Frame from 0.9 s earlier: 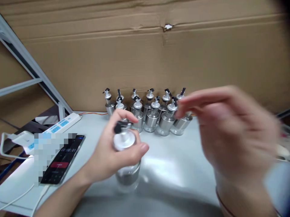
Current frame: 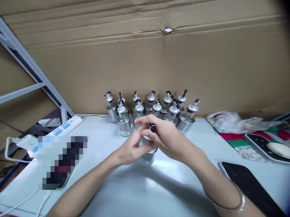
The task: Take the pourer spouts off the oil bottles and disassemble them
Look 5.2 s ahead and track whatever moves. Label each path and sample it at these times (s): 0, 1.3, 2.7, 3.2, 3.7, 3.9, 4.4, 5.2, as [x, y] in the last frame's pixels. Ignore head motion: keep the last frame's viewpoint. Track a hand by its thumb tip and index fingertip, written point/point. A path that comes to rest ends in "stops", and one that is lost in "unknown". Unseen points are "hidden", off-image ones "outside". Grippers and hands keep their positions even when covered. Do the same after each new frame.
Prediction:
glass oil bottle with steel sleeve: [147, 153] [116, 131] [111, 122] stops
silver pourer spout: [150, 133] [196, 104] [142, 139] [140, 143] [136, 151] [137, 153] [134, 141] [137, 144]
black plastic spout lever: [153, 128] hidden [148, 132] [145, 139] [148, 140] [149, 141] [151, 142] [154, 142]
black ribbed rubber stopper: hidden [195, 111] [140, 143] [137, 146] [135, 153] [134, 156] hidden hidden
tiny black nozzle tip: hidden hidden hidden hidden hidden hidden [134, 136] [138, 140]
left hand: [158, 141]/[157, 137] [118, 115]/[124, 119] [135, 141]/[141, 142] [142, 149]/[136, 146] [145, 156]/[140, 162] [148, 157]/[142, 159] [139, 143]/[139, 145] [141, 145]/[142, 152]
right hand: [140, 127]/[141, 130] [199, 82]/[189, 103] [142, 130]/[142, 135] [140, 139]/[139, 142] [137, 150]/[137, 157] [139, 146]/[139, 151] [154, 142]/[151, 143] [157, 148]/[153, 144]

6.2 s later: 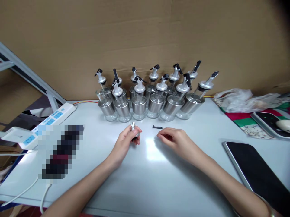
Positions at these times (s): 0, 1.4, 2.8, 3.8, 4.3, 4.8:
silver pourer spout: [134, 129] [152, 146] [148, 151] [145, 142] [137, 131] [137, 130]
black ribbed rubber stopper: [135, 138] [161, 147] [155, 154] [152, 144] [145, 153] [138, 141]
left hand: [137, 130]/[140, 133] [151, 148]/[150, 141] [146, 144]/[132, 156] [139, 134]/[130, 150] [132, 133]/[135, 130] [131, 129]/[134, 128]
right hand: [160, 136]/[158, 141] [155, 147]/[161, 146] [160, 153]/[160, 164] [159, 150]/[155, 147] [151, 156]/[138, 156] [149, 157]/[140, 142]

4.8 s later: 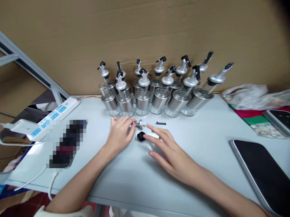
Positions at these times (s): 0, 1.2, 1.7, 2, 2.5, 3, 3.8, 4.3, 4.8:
glass oil bottle with steel sleeve: [125, 102] [129, 122] [129, 124] [126, 121] [128, 122] [124, 104] [126, 103] stops
silver pourer spout: [121, 84] [170, 121] [164, 127] [165, 125] [166, 133] [230, 90] [201, 103] [151, 133] [152, 149]
black plastic spout lever: [119, 75] [191, 122] [188, 130] [194, 121] [201, 139] [206, 122] [214, 96] [160, 133] [159, 145]
left hand: [134, 124]/[137, 123] [184, 132]/[174, 114] [193, 149]/[164, 126] [194, 150]/[156, 123] [208, 170]/[161, 125] [132, 91]/[127, 88] [128, 92]/[128, 84] [154, 145]/[149, 130] [159, 161]/[151, 147]
right hand: [152, 152]/[144, 137] [168, 112]/[181, 116] [173, 116]/[187, 139] [171, 108]/[187, 128] [178, 126]/[190, 151] [257, 57]/[255, 83] [221, 75]/[211, 93] [157, 136]/[152, 136] [151, 148]/[154, 147]

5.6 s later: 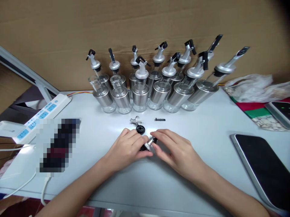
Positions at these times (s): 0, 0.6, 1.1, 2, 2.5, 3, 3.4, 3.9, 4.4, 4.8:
silver pourer spout: [149, 145] [148, 152] [149, 153] [147, 148] stops
black plastic spout lever: [160, 119] [160, 119] [160, 119] [160, 119] [160, 119] [163, 120] [167, 117] stops
black plastic spout lever: [155, 140] [155, 148] [156, 150] [171, 126] [164, 127] [163, 127] [163, 127] [163, 125] [166, 119] [167, 120]
left hand: [155, 154]/[148, 142] [162, 167]/[148, 149] [161, 172]/[149, 153] [155, 163]/[146, 147] stops
right hand: [154, 144]/[149, 137] [155, 149]/[151, 146] [155, 150]/[151, 147] [177, 121]/[173, 117] [171, 128]/[162, 125] [176, 128]/[163, 119] [177, 125]/[168, 121] [167, 130]/[160, 128] [170, 128]/[165, 120] [168, 129]/[165, 118]

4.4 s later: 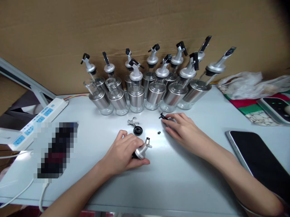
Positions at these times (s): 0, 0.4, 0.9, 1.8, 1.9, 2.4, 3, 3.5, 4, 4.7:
silver pourer spout: [144, 149] [144, 150] [144, 150] [144, 149] [144, 149] [143, 149] [144, 150] [151, 164] [145, 149] [145, 150]
black plastic spout lever: [165, 116] [164, 117] [164, 117] [161, 120] stops
black plastic spout lever: [163, 119] [163, 120] [163, 121] [160, 122] stops
tiny black nozzle tip: [148, 139] [148, 140] [148, 140] [148, 139] [148, 138] [148, 138] [149, 140] [158, 134] [165, 128] [164, 128]
left hand: [150, 162]/[143, 148] [151, 163]/[143, 148] [151, 164]/[143, 149] [151, 162]/[144, 148] [151, 162]/[143, 148] [150, 163]/[143, 148] [150, 167]/[144, 148] [157, 180]/[147, 159] [150, 160]/[145, 146] [151, 162]/[145, 146]
right hand: [166, 128]/[161, 120] [165, 128]/[162, 118] [167, 127]/[162, 120] [165, 129]/[159, 125] [164, 130]/[158, 126] [163, 130]/[156, 125] [159, 137]/[151, 135] [155, 147]/[166, 162] [165, 128]/[165, 134] [165, 128]/[163, 130]

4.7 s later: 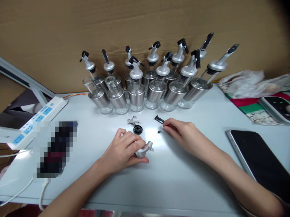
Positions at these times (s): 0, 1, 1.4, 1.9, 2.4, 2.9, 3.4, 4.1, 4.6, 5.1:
silver pourer spout: [145, 149] [145, 151] [145, 151] [145, 150] [145, 150] [145, 148] [153, 152] [145, 150] [149, 147] [150, 159]
left hand: [150, 161]/[145, 145] [151, 163]/[145, 147] [151, 163]/[146, 146] [151, 162]/[145, 146] [151, 162]/[146, 146] [151, 158]/[144, 145] [151, 155]/[152, 147] [150, 157]/[144, 147] [148, 151]/[145, 143] [147, 162]/[141, 150]
right hand: [165, 127]/[163, 129] [161, 133]/[155, 131] [161, 131]/[158, 133] [165, 132]/[160, 131] [167, 129]/[158, 131] [154, 147]/[152, 147] [152, 146]/[141, 143] [151, 154]/[151, 151] [154, 145]/[158, 154] [154, 162]/[156, 163]

